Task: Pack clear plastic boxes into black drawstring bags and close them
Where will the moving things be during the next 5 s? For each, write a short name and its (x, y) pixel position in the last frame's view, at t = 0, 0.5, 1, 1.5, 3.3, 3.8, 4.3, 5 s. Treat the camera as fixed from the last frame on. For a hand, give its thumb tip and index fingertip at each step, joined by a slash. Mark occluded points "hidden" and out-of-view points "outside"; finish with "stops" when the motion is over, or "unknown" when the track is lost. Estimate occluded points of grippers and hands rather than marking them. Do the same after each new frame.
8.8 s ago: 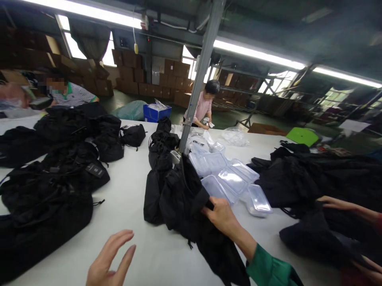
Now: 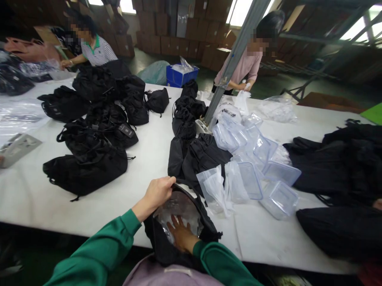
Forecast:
black drawstring bag: (179, 224) (178, 220) (181, 218) (184, 216) (169, 221) (182, 223) (179, 214) (177, 216)
clear plastic lidded box: (246, 181) (246, 181) (250, 180) (279, 172) (168, 217) (177, 214) (177, 210) (174, 211)
left hand: (168, 185)/(171, 186) (174, 179)/(173, 177) unknown
right hand: (175, 245)/(167, 222) (178, 227)/(174, 217) (260, 178)/(266, 177) (279, 177)/(294, 169) (167, 218)/(164, 197) (173, 236)/(165, 204) (176, 225)/(165, 203) (171, 231)/(164, 200)

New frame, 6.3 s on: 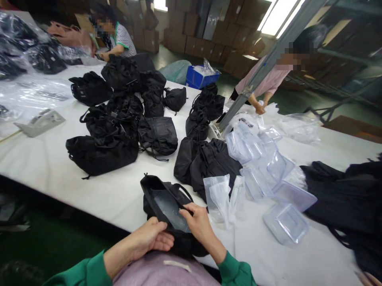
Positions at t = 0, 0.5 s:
left hand: (170, 222)/(171, 228) (177, 224)/(174, 241)
right hand: (181, 208)/(180, 211) (177, 220)/(171, 224)

